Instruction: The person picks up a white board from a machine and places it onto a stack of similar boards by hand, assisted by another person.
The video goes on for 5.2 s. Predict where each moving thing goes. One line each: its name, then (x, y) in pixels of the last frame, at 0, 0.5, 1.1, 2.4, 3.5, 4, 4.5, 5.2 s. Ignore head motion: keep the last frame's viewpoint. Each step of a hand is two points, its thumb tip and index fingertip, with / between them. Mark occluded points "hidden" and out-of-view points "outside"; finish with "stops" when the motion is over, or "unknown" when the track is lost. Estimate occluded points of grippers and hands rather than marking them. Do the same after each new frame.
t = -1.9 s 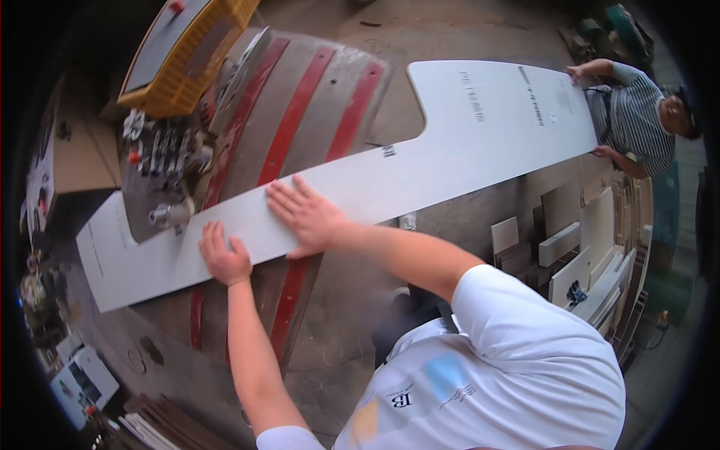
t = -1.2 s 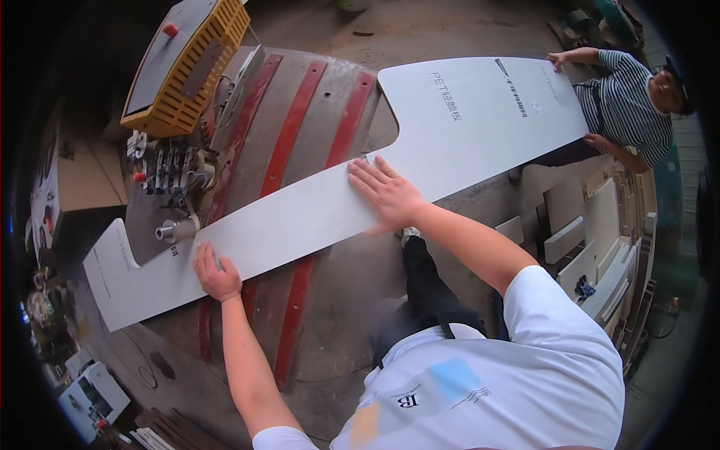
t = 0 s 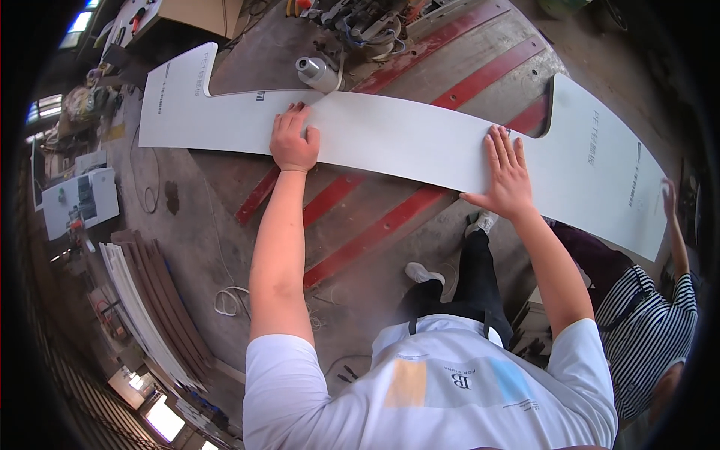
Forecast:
long white board with a cutout: (526, 174) (516, 174) (504, 173) (466, 157) (456, 146) (451, 141) (452, 139) (436, 133)
left hand: (309, 125)/(309, 107) (294, 124)/(297, 107) (313, 122)/(305, 103) (322, 115)/(319, 99) (406, 125)/(397, 105) (394, 119)/(390, 100) (391, 111)/(388, 92) (376, 100)/(375, 84)
right hand: (468, 192)/(493, 134) (454, 191)/(479, 132) (435, 187)/(461, 126) (421, 182)/(436, 119) (446, 182)/(461, 121) (480, 190)/(494, 127) (502, 205)/(514, 142) (483, 197)/(502, 136)

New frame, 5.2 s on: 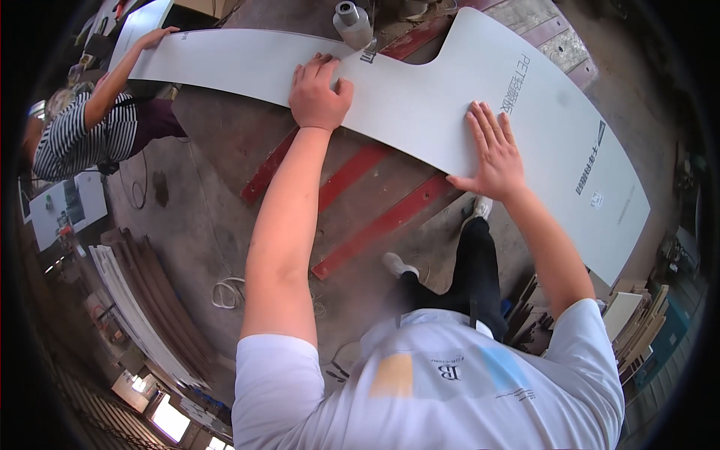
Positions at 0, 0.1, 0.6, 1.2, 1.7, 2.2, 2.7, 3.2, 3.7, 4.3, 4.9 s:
long white board with a cutout: (403, 108) (402, 108) (405, 98) (393, 94) (402, 78) (407, 58) (417, 53) (419, 56) (402, 62) (397, 75) (387, 97)
left hand: (338, 78)/(337, 62) (337, 75)/(337, 59) (341, 64)/(334, 48) (389, 89)/(369, 63) (397, 58)/(384, 35) (395, 36)/(387, 13) (458, 22)/(462, 11) (454, 22)/(461, 8) (436, 28)/(440, 14) (470, 36)/(463, 12) (461, 43)/(450, 19)
right hand: (456, 173)/(475, 108) (451, 174)/(472, 111) (441, 164)/(466, 103) (617, 189)/(618, 189) (613, 215)/(610, 221) (595, 234)/(590, 241) (590, 245)/(578, 263) (591, 236)/(580, 258) (593, 228)/(584, 248) (600, 217)/(596, 238) (611, 190)/(610, 208)

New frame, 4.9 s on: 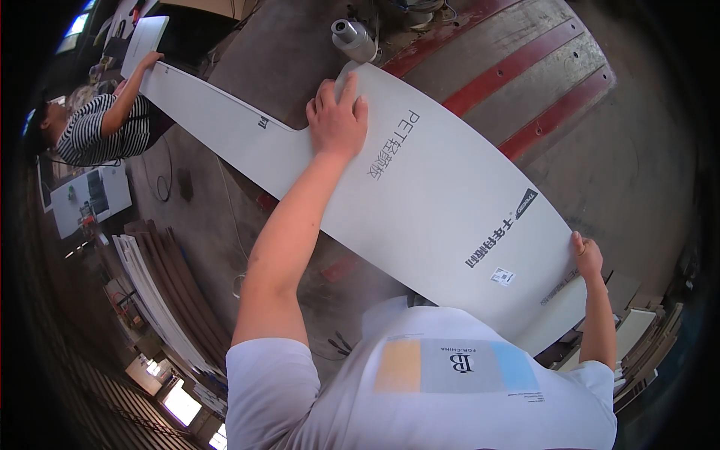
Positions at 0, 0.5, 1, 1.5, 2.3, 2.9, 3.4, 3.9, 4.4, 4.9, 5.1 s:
long white board with a cutout: (298, 163) (302, 181) (305, 187) (307, 192) (308, 200) (307, 214) (304, 210) (312, 217) (314, 217) (324, 224) (335, 226)
left hand: (362, 100)/(351, 74) (355, 107)/(342, 86) (354, 104)/(338, 85) (348, 104)/(330, 89) (433, 144)/(401, 119) (428, 153)/(388, 128) (422, 145)/(384, 122) (417, 143)/(380, 122) (419, 140)/(379, 118) (443, 158)/(415, 137) (490, 186)/(463, 164)
right hand: (574, 231)/(577, 247) (522, 189)/(528, 158) (489, 167)/(504, 123) (485, 153)/(496, 109) unknown

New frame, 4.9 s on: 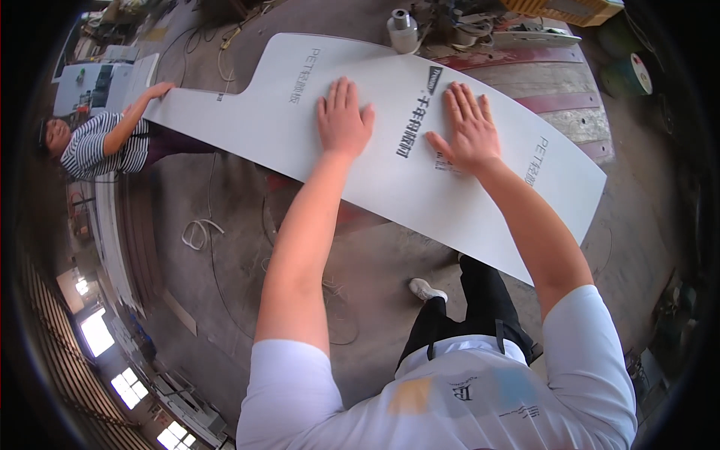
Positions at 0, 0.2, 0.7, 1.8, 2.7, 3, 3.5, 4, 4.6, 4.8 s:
long white board with a cutout: (238, 124) (242, 122) (245, 125) (267, 124) (278, 131) (291, 129) (305, 127) (315, 120) (339, 119) (308, 125)
left hand: (374, 108)/(352, 83) (416, 147)/(390, 114) (422, 153)/(391, 117) (408, 141)/(380, 107) (418, 129)/(391, 101) (475, 132)/(450, 100) (465, 126)/(441, 95) (458, 118)/(435, 89) (448, 112)/(424, 84) (449, 108)/(422, 83)

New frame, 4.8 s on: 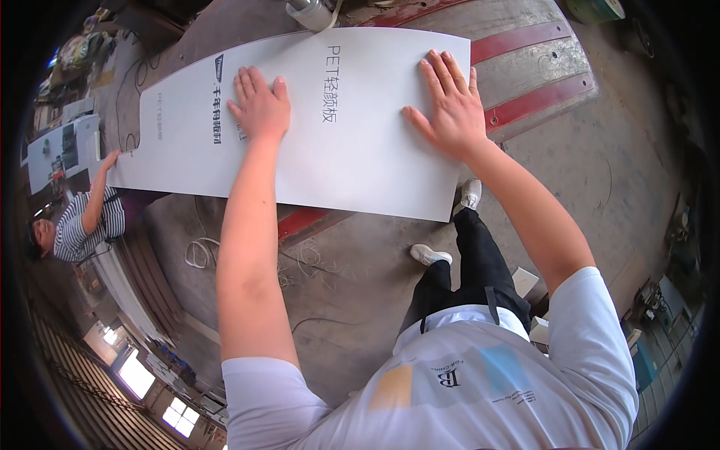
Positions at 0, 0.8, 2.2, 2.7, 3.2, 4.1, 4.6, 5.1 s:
long white board with a cutout: (144, 169) (150, 169) hidden hidden (165, 148) (155, 143) (149, 152) (167, 145)

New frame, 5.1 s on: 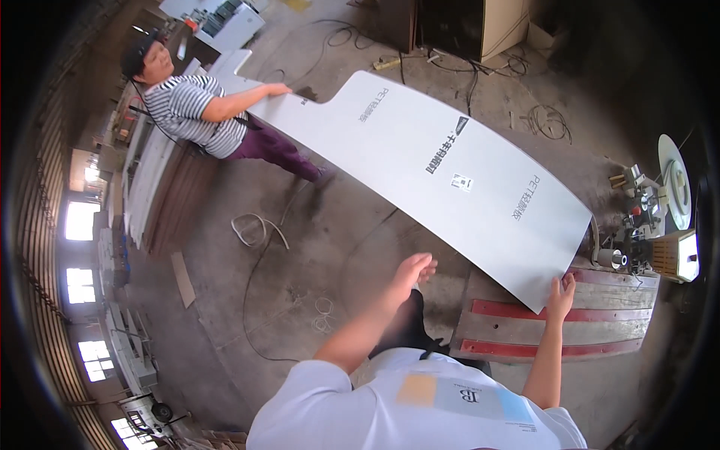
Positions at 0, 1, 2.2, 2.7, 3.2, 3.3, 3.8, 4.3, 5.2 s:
long white board with a cutout: (324, 127) (320, 131) (241, 141) (230, 158) (204, 157) (199, 156) (193, 154) (197, 157) (200, 166)
left hand: (430, 254)/(434, 255) (423, 244)/(435, 239) (333, 177)/(350, 172) (300, 144)/(319, 143) (258, 126)/(269, 124) (248, 127)/(257, 126) (237, 120)/(243, 118) (233, 106)/(238, 105) (237, 130)/(242, 132)
right hand: (556, 278)/(569, 272) (565, 314)/(554, 310) (529, 190)/(514, 192) (464, 91)/(468, 105) (365, 48)/(374, 61) (344, 51)/(354, 63) (304, 46)/(312, 55) (292, 37)/(300, 42) (288, 71)/(295, 76)

